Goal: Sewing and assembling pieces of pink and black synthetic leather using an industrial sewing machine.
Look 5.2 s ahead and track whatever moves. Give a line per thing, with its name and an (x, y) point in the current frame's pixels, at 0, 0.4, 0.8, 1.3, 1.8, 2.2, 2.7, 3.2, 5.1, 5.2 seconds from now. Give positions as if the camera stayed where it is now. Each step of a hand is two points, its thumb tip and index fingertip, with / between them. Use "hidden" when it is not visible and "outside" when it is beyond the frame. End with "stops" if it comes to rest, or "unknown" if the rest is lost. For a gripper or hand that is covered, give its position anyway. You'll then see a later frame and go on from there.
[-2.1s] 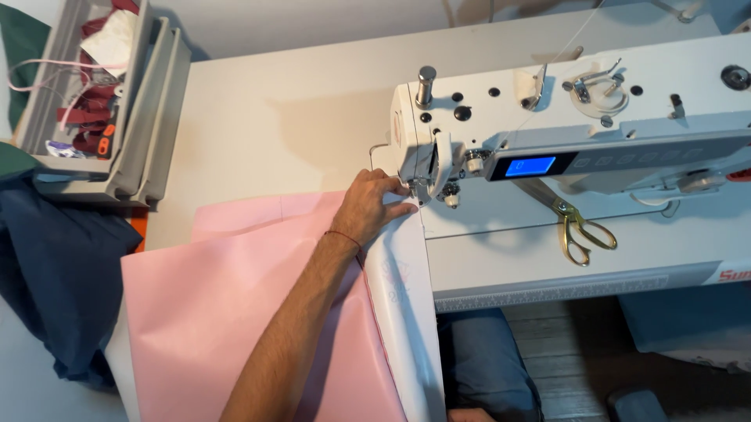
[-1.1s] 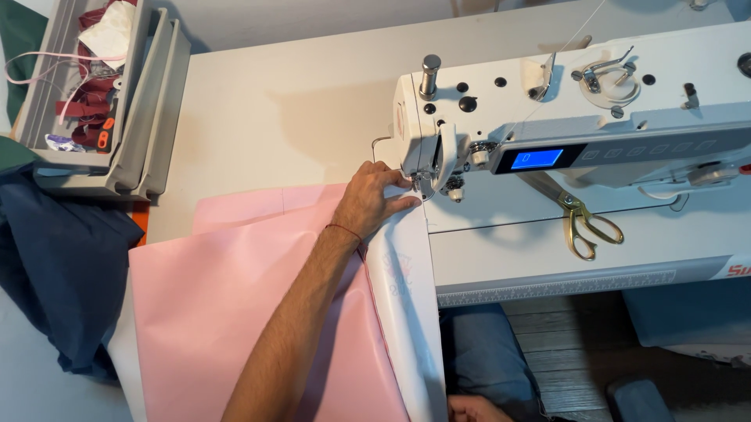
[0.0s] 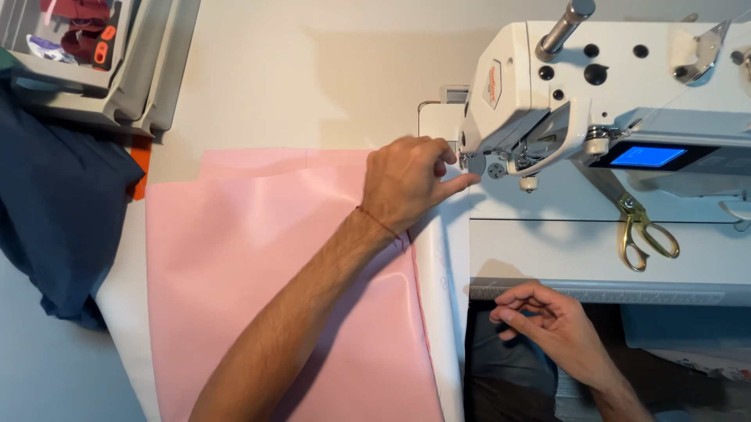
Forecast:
left hand: (471, 180)/(449, 167) (479, 175)/(454, 163) (460, 158)/(453, 155) (474, 161)/(460, 149) (462, 184)/(458, 176) (466, 224)/(471, 209) (467, 234)/(476, 222) (473, 232)/(477, 219) (475, 256)/(480, 250) (478, 269)/(491, 259)
right hand: (507, 316)/(499, 304) (506, 259)/(505, 249) (503, 186)/(509, 180) (489, 170)/(495, 155) (472, 187)/(485, 167) (478, 198)/(476, 182) (485, 218)/(481, 206) (510, 228)/(501, 223) (684, 344)/(671, 321) (614, 328)/(591, 303)

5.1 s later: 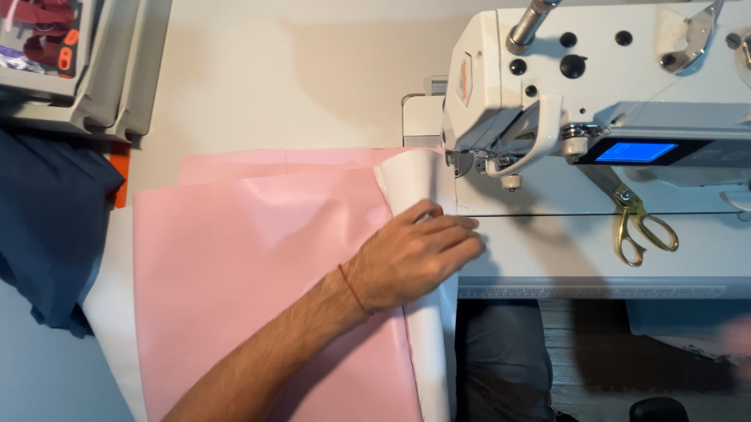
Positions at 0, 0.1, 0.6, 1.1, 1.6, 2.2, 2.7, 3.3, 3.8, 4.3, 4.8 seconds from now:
gold-handled scissors: (627, 199) (627, 199) (627, 199) (630, 197) (616, 241) (507, 312) (513, 309) (642, 216) (652, 211) stops
left hand: (465, 252)/(470, 245) (468, 266)/(481, 255) (461, 259)/(459, 249) (478, 261)/(472, 264) (485, 254)/(477, 260) (490, 270)/(487, 266) (483, 273)/(477, 269) (490, 291)/(498, 278) (471, 254)/(476, 238) (460, 208)/(460, 202) (461, 170)/(448, 162)
right hand: (681, 340)/(665, 316) (608, 323)/(582, 299) (470, 251)/(465, 233) (635, 246)/(649, 221) (633, 291)/(678, 250) (530, 378)/(490, 345) (502, 365)/(501, 349) (681, 269)/(685, 221) (477, 280)/(480, 231) (487, 229)/(485, 224) (488, 202)/(486, 201)

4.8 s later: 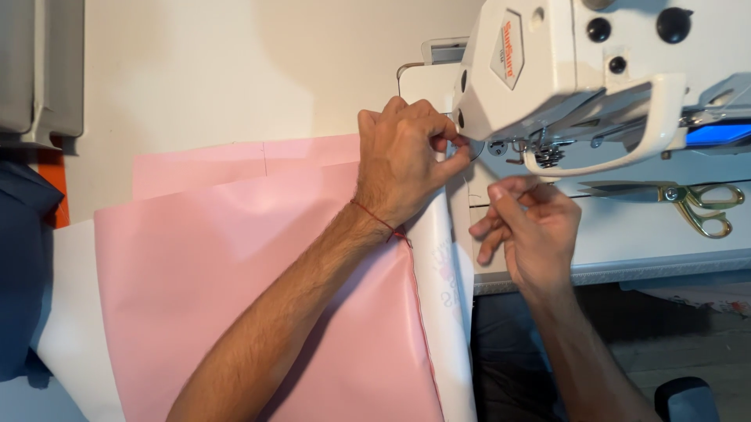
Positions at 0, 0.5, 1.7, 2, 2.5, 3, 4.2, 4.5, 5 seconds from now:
left hand: (470, 156)/(454, 147) (451, 148)/(440, 140) (453, 134)/(450, 126) (458, 134)/(453, 123) (453, 125)/(447, 124) (456, 133)/(450, 125) (489, 286)/(495, 270) (488, 234)/(491, 214) (457, 154)/(445, 153)
right hand: (498, 190)/(495, 188) (486, 155)/(491, 148) (482, 140)/(490, 140) (473, 138)/(480, 146) (482, 133)/(492, 131) (474, 134)/(480, 142) (487, 273)/(504, 270) (503, 225)/(507, 211) (453, 191)/(466, 165)

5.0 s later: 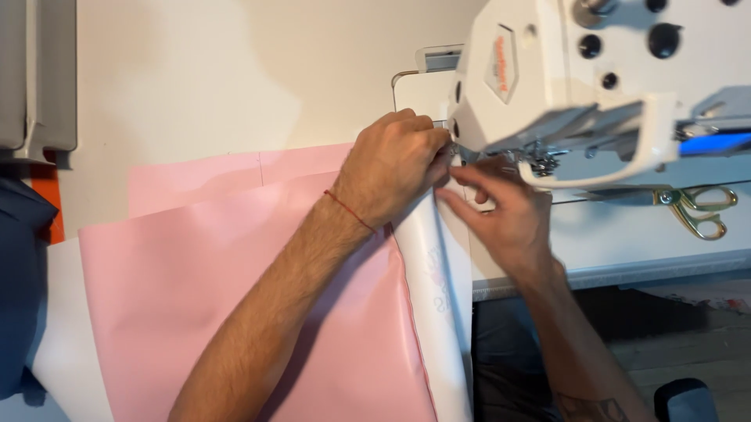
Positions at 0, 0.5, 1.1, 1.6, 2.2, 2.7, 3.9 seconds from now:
left hand: (446, 160)/(435, 159) (437, 143)/(432, 142) (438, 142)/(434, 141) (426, 135)/(420, 136) (414, 118)/(411, 129) (406, 113)/(406, 121) (444, 155)/(432, 154)
right hand: (443, 195)/(455, 170) (474, 169)/(492, 158) (468, 154)/(475, 158) (481, 154)/(494, 152) (471, 147)/(496, 128) (467, 142)/(485, 117) (470, 191)/(478, 185)

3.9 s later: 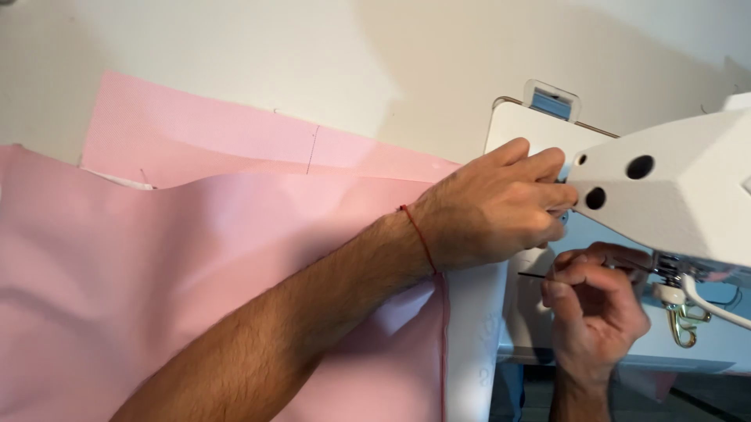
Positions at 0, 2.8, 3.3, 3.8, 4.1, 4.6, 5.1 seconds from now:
pink synthetic leather piece with white backing: (258, 299) (275, 275) (277, 279) (274, 278) (273, 277) (268, 280) (267, 275)
left hand: (553, 239)/(534, 230) (526, 279)/(544, 223) (519, 276)/(543, 220) (520, 281)/(544, 218) (522, 286)/(545, 216) (525, 298)/(550, 224) (524, 295)/(547, 221)

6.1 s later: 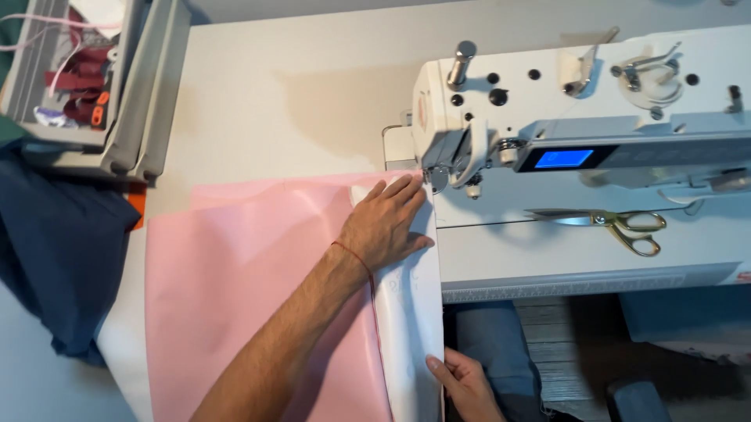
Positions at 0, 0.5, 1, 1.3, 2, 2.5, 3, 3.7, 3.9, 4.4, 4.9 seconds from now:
left hand: (428, 251)/(417, 196) (417, 253)/(418, 194) (418, 255)/(417, 202) (418, 254)/(415, 200) (419, 250)/(415, 191) (421, 247)/(416, 187) (404, 167)/(396, 159) (404, 170)/(399, 171) (410, 167)/(402, 166) (407, 169)/(405, 167) (402, 168)/(400, 169)
right hand: (431, 367)/(421, 363) (427, 372)/(434, 384) (428, 374)/(425, 381) (427, 375)/(425, 381) (432, 372)/(426, 372) stops

